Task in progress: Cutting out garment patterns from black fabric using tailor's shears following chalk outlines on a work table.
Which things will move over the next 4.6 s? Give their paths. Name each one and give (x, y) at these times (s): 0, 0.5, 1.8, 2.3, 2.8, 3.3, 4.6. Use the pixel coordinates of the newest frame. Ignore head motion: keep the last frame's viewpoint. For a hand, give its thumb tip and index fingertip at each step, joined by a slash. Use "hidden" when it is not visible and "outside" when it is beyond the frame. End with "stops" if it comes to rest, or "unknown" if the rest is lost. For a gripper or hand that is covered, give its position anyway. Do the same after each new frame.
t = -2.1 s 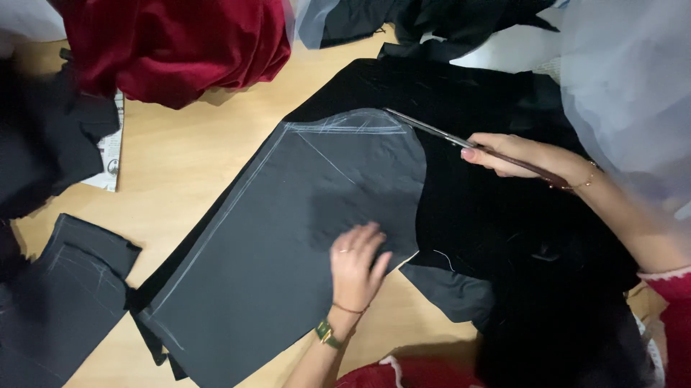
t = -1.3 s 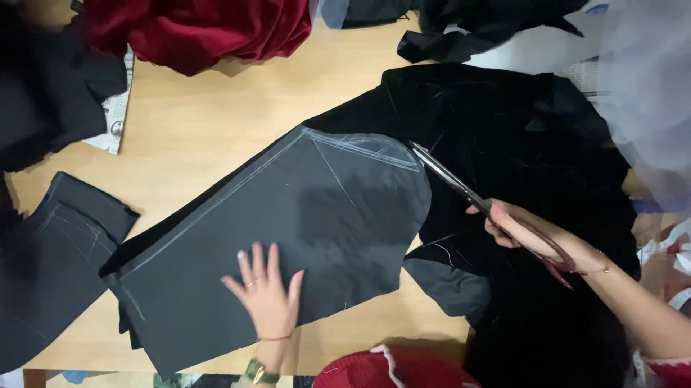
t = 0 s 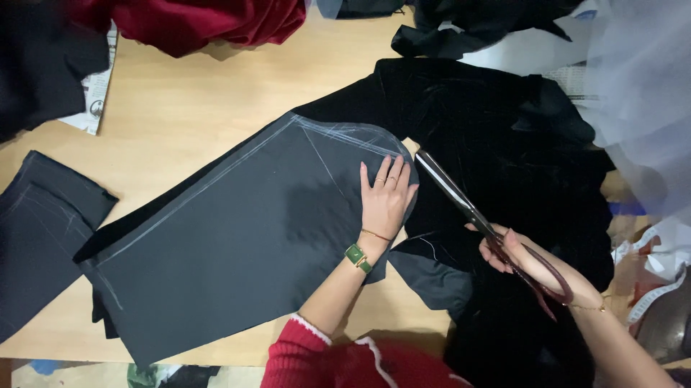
tailor's shears: (489, 234) (487, 232) (471, 210) (471, 203) (474, 196) (466, 181) (456, 146)
left hand: (416, 183)/(408, 165) (425, 189)/(410, 174) (409, 186)/(408, 184) (409, 186)/(408, 182) (409, 186)/(409, 182) (405, 186)/(406, 187) (404, 185)/(407, 189)
right hand: (510, 232)/(462, 228) (506, 233)/(461, 229) (471, 206)/(454, 201) (471, 197)/(453, 204) (472, 190)/(466, 213) (467, 185)/(444, 183) (462, 160)/(433, 149)

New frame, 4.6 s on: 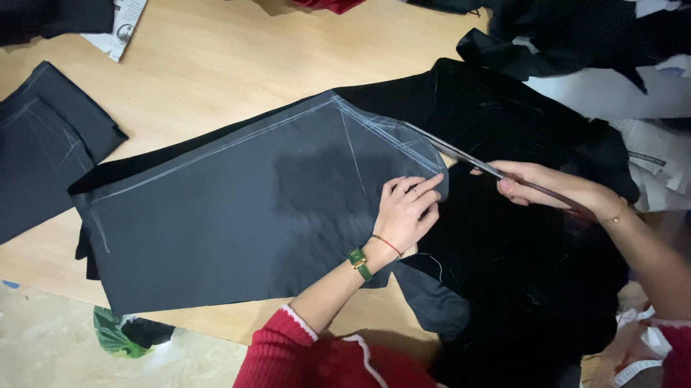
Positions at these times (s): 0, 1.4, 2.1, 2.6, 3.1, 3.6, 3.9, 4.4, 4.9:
tailor's shears: (498, 174) (478, 150) (460, 149) (462, 147) (443, 148) (431, 150) (427, 149) (424, 148) (416, 147)
left hand: (433, 200)/(435, 206) (435, 202)/(438, 206) (440, 208)/(436, 201) (360, 134)/(344, 106) (361, 134)/(349, 104) (363, 134)/(347, 103) (364, 134)/(347, 103) (363, 134)/(343, 101) (363, 134)/(340, 101)
right hand: (500, 190)/(471, 170) (477, 165)/(462, 162) (458, 157)/(442, 160) (463, 144)/(442, 163) (440, 155)/(447, 172) (426, 155)/(436, 172) (425, 150)/(433, 171) (418, 151)/(425, 168) (408, 149)/(415, 165)

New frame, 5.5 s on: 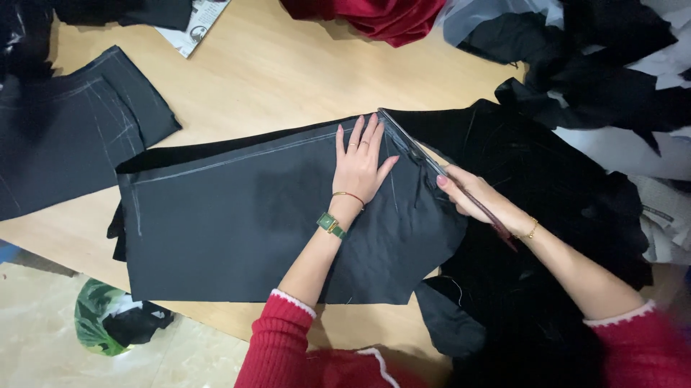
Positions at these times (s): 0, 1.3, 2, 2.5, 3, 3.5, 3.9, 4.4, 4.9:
tailor's shears: (444, 175) (538, 273) (541, 276) (537, 277) (533, 277) (543, 276) (545, 283) (500, 305) (494, 296)
chalk-marked dark sleeve piece: (300, 213) (323, 238) (341, 242) (287, 215) (282, 218) (292, 211) (287, 215) stops
left hand: (399, 158)/(383, 124) (384, 254)/(360, 212) (378, 285)/(384, 235) (311, 270)/(329, 227) (310, 276)/(326, 232) (387, 202)/(364, 162) (424, 255)/(410, 211) (415, 241)/(414, 236) (418, 246)/(416, 245)
right hand: (439, 177)/(441, 191) (512, 276)/(529, 296) (517, 279)/(540, 289) (515, 275)/(543, 286) (513, 276)/(539, 287) (521, 278)/(550, 283) (530, 284)/(543, 287) (505, 314)/(482, 305) (515, 295)/(475, 302)

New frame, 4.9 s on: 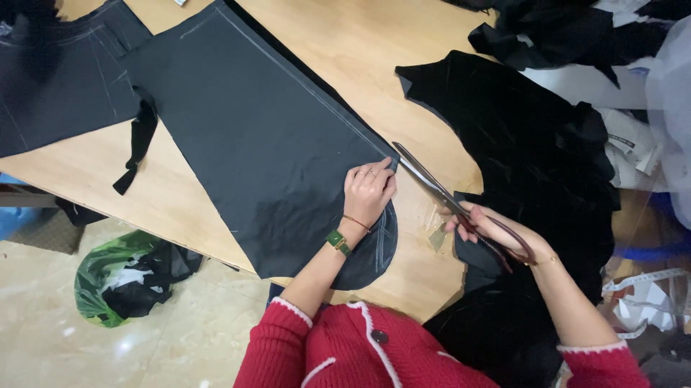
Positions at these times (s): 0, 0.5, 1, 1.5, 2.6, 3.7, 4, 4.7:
tailor's shears: (459, 209) (447, 193) (445, 189) (437, 182) (414, 164) (396, 145) (383, 134) (374, 128)
left hand: (392, 175)/(390, 174) (392, 174)/(391, 173) (392, 175)/(391, 173) (391, 175)/(390, 172) (389, 174)/(389, 172) (387, 174)/(387, 171) (387, 175)/(386, 172) (368, 174)/(367, 171)
right hand: (474, 200)/(444, 222) (446, 190)/(429, 207) (446, 185)/(429, 199) (439, 176)/(422, 193) (410, 161)/(412, 188) (393, 141)/(397, 165) (379, 131)/(380, 148) (371, 124)/(373, 149)

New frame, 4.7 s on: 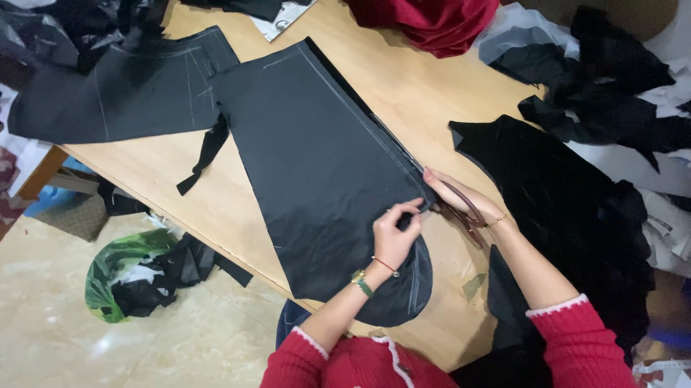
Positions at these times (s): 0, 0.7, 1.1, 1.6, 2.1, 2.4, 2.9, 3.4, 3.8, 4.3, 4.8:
tailor's shears: (425, 174) (424, 178) (433, 190) (431, 185) (423, 178) (423, 176) (407, 160) (402, 157) (390, 147) (390, 146) (380, 138)
chalk-marked dark sleeve piece: (324, 181) (319, 181) (335, 198) stops
left hand: (418, 216)/(418, 213) (357, 164)/(347, 137) (379, 189)/(362, 159) (389, 201)/(370, 170) (388, 201)/(371, 169) (388, 202)/(370, 170) (387, 201)/(369, 169) (386, 201)/(369, 169) (385, 200)/(368, 169) (353, 144)/(342, 121) (322, 105)/(321, 78)
right hand: (424, 170)/(420, 193) (423, 170)/(419, 199) (432, 184)/(428, 215) (433, 181)/(424, 198) (421, 177)/(418, 193) (423, 178)/(421, 195) (400, 157)/(402, 171) (398, 157)/(401, 170) (385, 145)/(387, 157) (386, 144)/(395, 163) (373, 139)/(380, 154)

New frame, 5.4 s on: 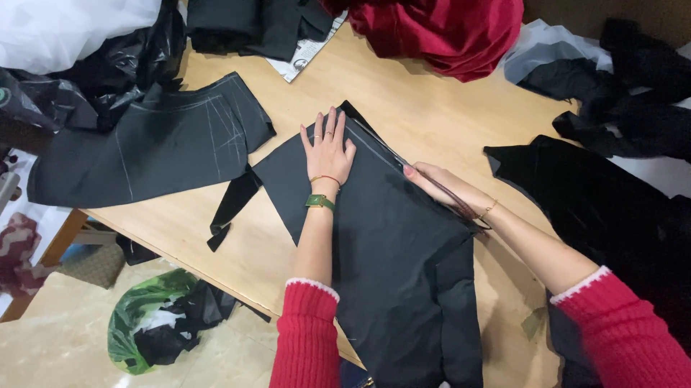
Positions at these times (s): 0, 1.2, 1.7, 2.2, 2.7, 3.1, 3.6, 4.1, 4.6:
tailor's shears: (409, 166) (396, 159) (394, 157) (389, 155) (386, 152) (388, 151) (415, 153) (563, 273) (595, 302)
thin black velvet strip: (369, 126) (369, 126) (369, 126) (369, 126) (369, 126) (369, 126) (394, 135) (446, 154) (446, 154)
left hand: (349, 141)/(343, 113) (349, 141)/(339, 112) (349, 140)/(339, 111) (348, 140)/(338, 111) (348, 140)/(338, 111) (349, 140)/(339, 111) (350, 139)/(338, 110) (363, 149)/(341, 119) (402, 262)/(396, 227)
right hand: (406, 165)/(413, 184) (390, 158)/(397, 177) (389, 154)/(396, 176) (383, 150)/(389, 171) (378, 149)/(387, 171) (382, 148)/(390, 171) (420, 145)/(418, 170) (542, 291)/(555, 275) (574, 326)/(606, 296)

